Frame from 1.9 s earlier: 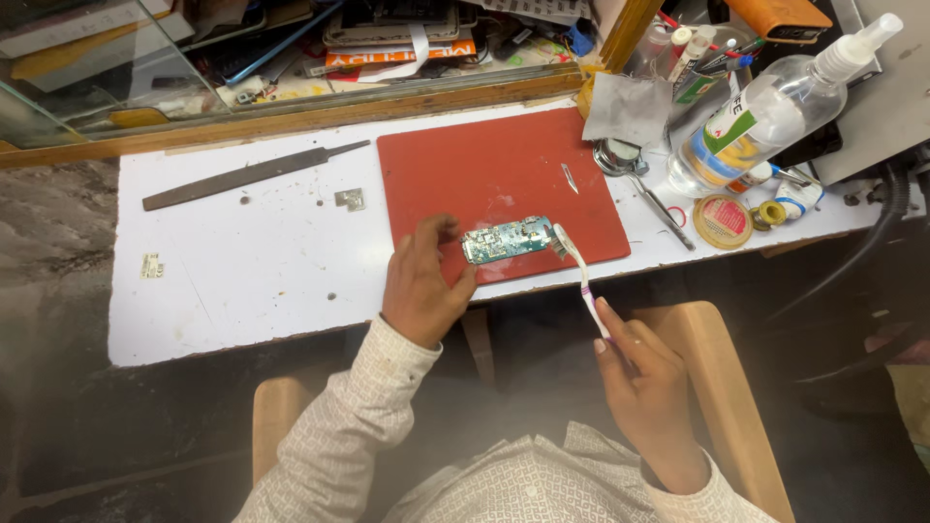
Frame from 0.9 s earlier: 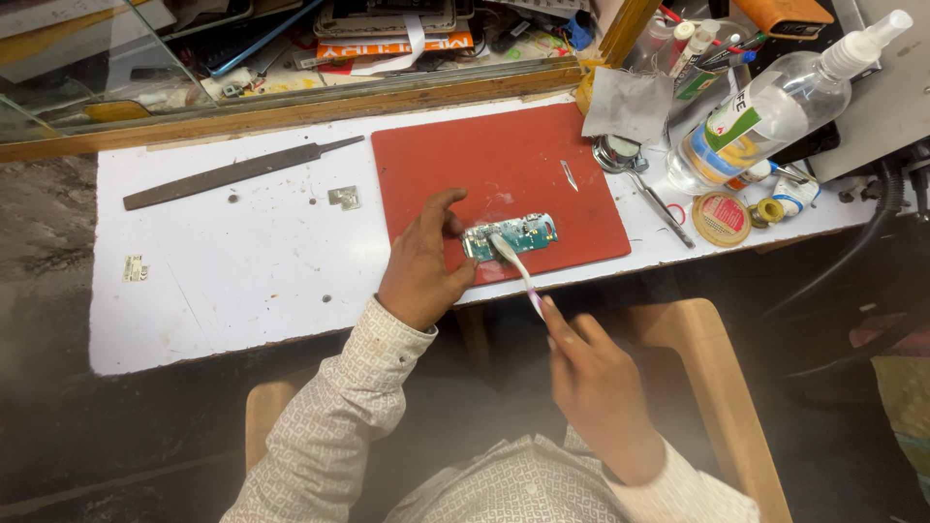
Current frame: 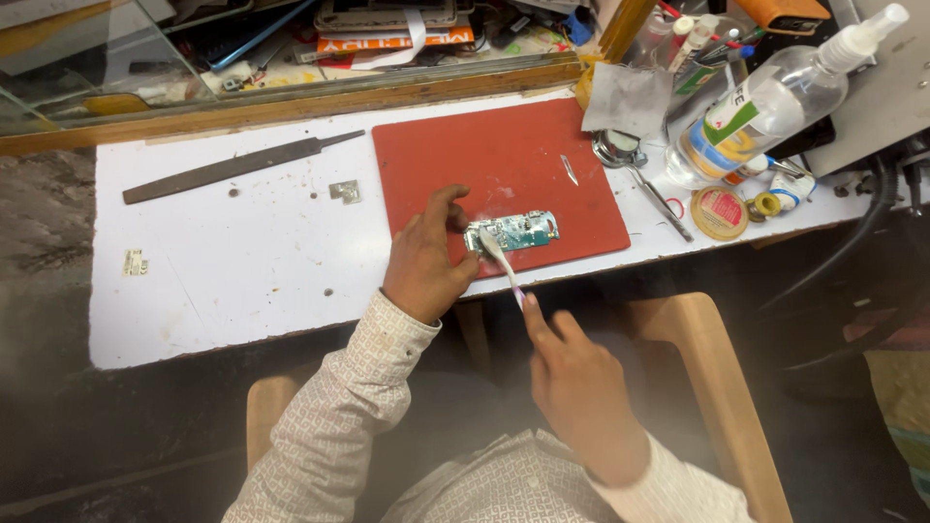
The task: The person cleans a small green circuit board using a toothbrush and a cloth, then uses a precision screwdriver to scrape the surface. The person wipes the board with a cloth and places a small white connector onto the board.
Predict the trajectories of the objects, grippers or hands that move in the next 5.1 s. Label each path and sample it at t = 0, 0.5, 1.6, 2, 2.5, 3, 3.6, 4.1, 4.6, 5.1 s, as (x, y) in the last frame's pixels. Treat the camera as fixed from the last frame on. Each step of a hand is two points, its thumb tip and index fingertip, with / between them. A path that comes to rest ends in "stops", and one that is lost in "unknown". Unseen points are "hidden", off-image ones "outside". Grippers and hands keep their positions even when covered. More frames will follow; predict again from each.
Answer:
white and purple toothbrush: (514, 283) (513, 270) (495, 284) (551, 283) (507, 285) (494, 265) (518, 294) (519, 291) (502, 276) (487, 262)
left hand: (471, 257)/(460, 194) (467, 256)/(460, 194) (453, 252)/(451, 193) stops
right hand: (538, 352)/(527, 299) (537, 334)/(526, 285) (525, 352)/(509, 301) (579, 344)/(568, 298) (536, 345)/(520, 297) (517, 331)/(508, 281) (548, 367)/(531, 306) (550, 365)/(534, 304) (527, 342)/(513, 288) (514, 315)/(499, 271)

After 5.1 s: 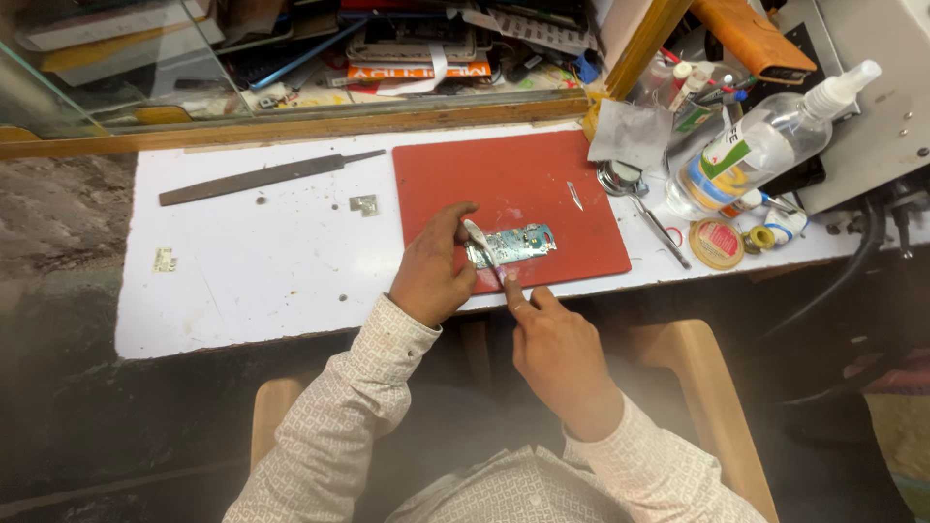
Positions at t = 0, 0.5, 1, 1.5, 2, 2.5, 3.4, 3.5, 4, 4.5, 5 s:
small green circuit board: (511, 244) (512, 244) (512, 241) (509, 240) (507, 236) (506, 238) (506, 242) (506, 232) (482, 214) (480, 215) (476, 207)
white and purple toothbrush: (498, 272) (499, 272) (511, 292) (534, 299) (546, 275) (535, 259) (573, 286) (575, 298) (563, 284) (569, 271) (565, 248)
left hand: (465, 263)/(471, 206) (466, 263)/(470, 205) (466, 262)/(471, 205) (464, 261)/(469, 206) (461, 257)/(468, 201) (462, 259)/(468, 204) (487, 255)/(471, 221) (483, 251)/(464, 225) (465, 229)/(445, 221) (463, 224)/(436, 208) (454, 214)/(434, 216)
right hand: (522, 323)/(510, 281) (521, 333)/(512, 283) (533, 358)/(524, 308) (560, 365)/(546, 310) (569, 337)/(558, 288) (557, 318)/(548, 272) (590, 342)/(587, 300) (593, 352)/(589, 312) (580, 343)/(572, 299) (587, 323)/(577, 284) (580, 295)/(573, 254)

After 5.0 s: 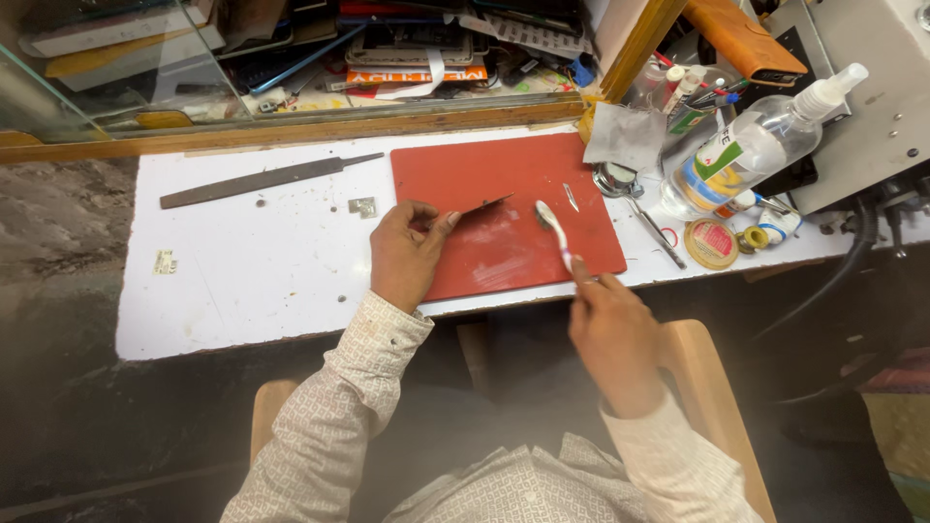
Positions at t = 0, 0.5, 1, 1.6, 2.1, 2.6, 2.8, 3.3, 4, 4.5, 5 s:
small green circuit board: (477, 209) (475, 212) (503, 237) (504, 233) (506, 235) (506, 235) (506, 235) (504, 236) (509, 239) (484, 248) (475, 254)
white and purple toothbrush: (564, 250) (547, 267) (495, 357) (505, 261) (510, 289) (516, 292) (504, 260) (598, 179) (624, 219) stops
grey cleaning cloth: (623, 137) (623, 137) (623, 137) (623, 137) (623, 137) (623, 137) (623, 137) (623, 137) (627, 115) (504, 214) (509, 223)
small yellow jar of flux paste: (587, 125) (587, 125) (587, 125) (587, 125) (587, 125) (587, 125) (587, 125) (587, 125) (578, 134) (544, 165) (544, 165)
left hand: (455, 216)/(436, 218) (459, 217)/(437, 217) (488, 268)/(467, 220) (469, 258)/(461, 210) (470, 256)/(463, 202) stops
right hand: (578, 296)/(572, 256) (561, 321)/(542, 273) (534, 405)/(514, 356) (525, 322)/(513, 272) (533, 340)/(516, 298) (539, 349)/(525, 298) (524, 316)/(515, 269) (607, 179)/(621, 155) (610, 142)/(612, 135) (509, 231)/(504, 218) (495, 276)/(482, 249)

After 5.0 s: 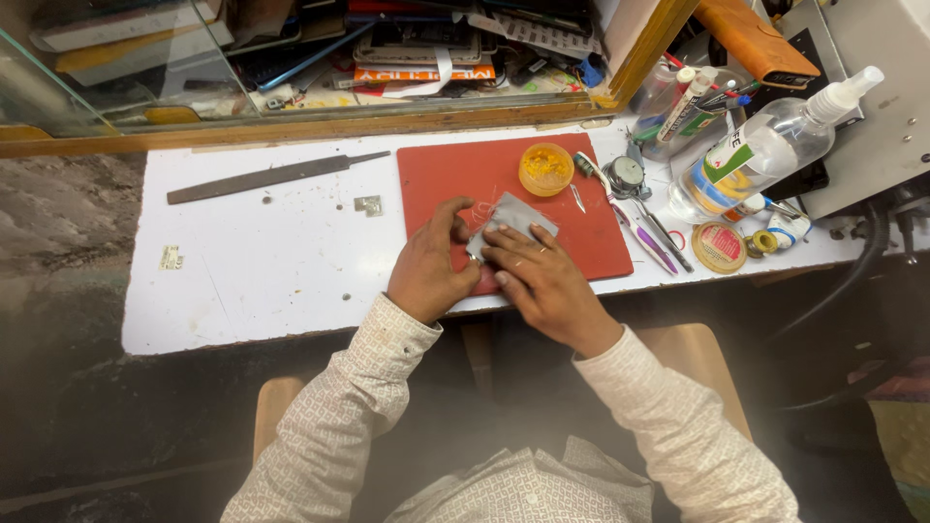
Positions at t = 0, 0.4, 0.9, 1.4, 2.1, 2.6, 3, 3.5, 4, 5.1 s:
small green circuit board: (478, 254) (513, 252) (514, 254) (512, 256) (511, 255) (493, 255) (550, 240) (546, 235) (542, 231) (516, 233)
grey cleaning cloth: (513, 224) (506, 226) (506, 226) (506, 226) (506, 226) (506, 226) (505, 233) (505, 230) (499, 233) (505, 258)
small yellow jar of flux paste: (545, 169) (545, 169) (545, 169) (545, 169) (577, 132) (611, 135) stops
round lid with red label: (719, 245) (719, 245) (717, 238) (567, 168) (584, 121) (616, 124) stops
left hand: (474, 261)/(468, 203) (471, 263)/(468, 206) (472, 265)/(468, 206) (471, 265)/(467, 206) (471, 263)/(466, 205) (472, 262)/(469, 205) (475, 263)/(470, 207) (475, 262)/(470, 208) (472, 262)/(472, 209) (475, 262)/(472, 222)
right hand: (499, 277)/(485, 249) (684, 217)/(694, 210) (693, 243)/(720, 249) (552, 189)/(564, 150) (570, 153)/(573, 120) (516, 245)/(510, 208) (503, 272)/(494, 239) (496, 283)/(491, 241) (493, 284)/(488, 240) (514, 281)/(508, 265)

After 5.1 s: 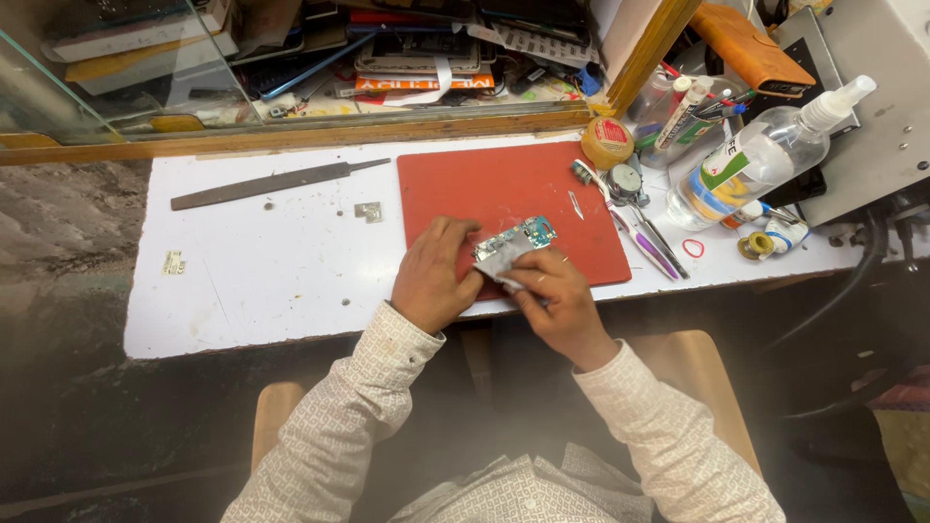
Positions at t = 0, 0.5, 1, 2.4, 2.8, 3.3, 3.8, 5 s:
small green circuit board: (516, 240) (486, 255) hidden (479, 240) (485, 239) stops
grey cleaning cloth: (504, 263) (507, 224) (502, 225) (507, 235) (505, 242) (506, 221) (506, 224) (513, 237)
left hand: (475, 268)/(473, 228) (480, 266)/(476, 235) (477, 266)/(473, 223) (472, 262)/(473, 255) stops
right hand: (514, 287)/(508, 271) (511, 258)/(502, 239) (504, 264)/(485, 235) (513, 263)/(498, 251) (518, 267)/(503, 258) (505, 252)/(487, 234) (506, 257)/(488, 243) (516, 259)/(503, 254)

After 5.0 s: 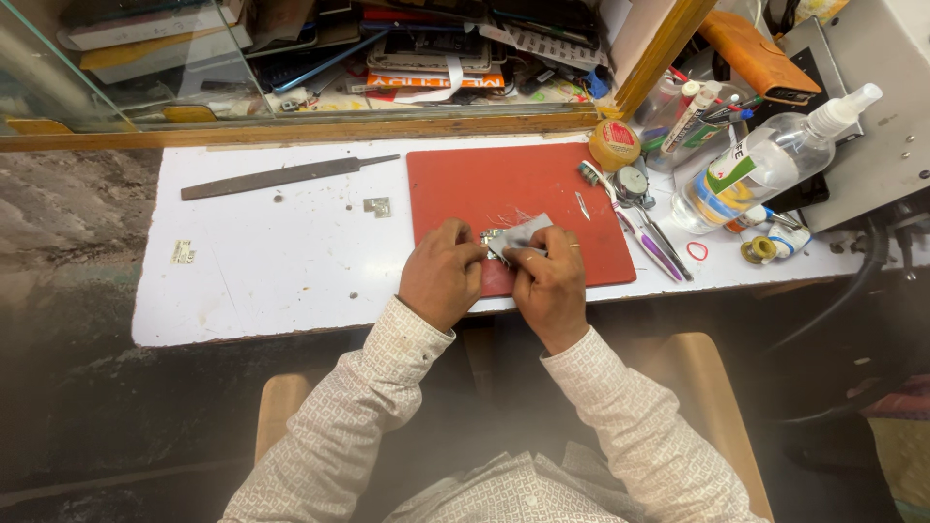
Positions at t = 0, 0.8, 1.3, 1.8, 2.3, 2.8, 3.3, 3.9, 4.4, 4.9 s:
small green circuit board: (493, 244) (495, 247) (498, 246) (508, 245) (516, 245) (492, 244) (489, 245) (488, 243) (502, 240) (507, 244)
grey cleaning cloth: (520, 235) (530, 234) (531, 233) (555, 248) (571, 243) (507, 238) (499, 236) (496, 236) (510, 253) (533, 235)
right hand: (521, 258)/(509, 252) (523, 262)/(510, 242) (521, 259)/(509, 242) (577, 243)/(570, 220) (594, 246)/(594, 213) (515, 255)/(502, 236) (511, 235)/(495, 222) (513, 240)/(497, 230) (531, 252)/(519, 246) (546, 249)/(520, 240)

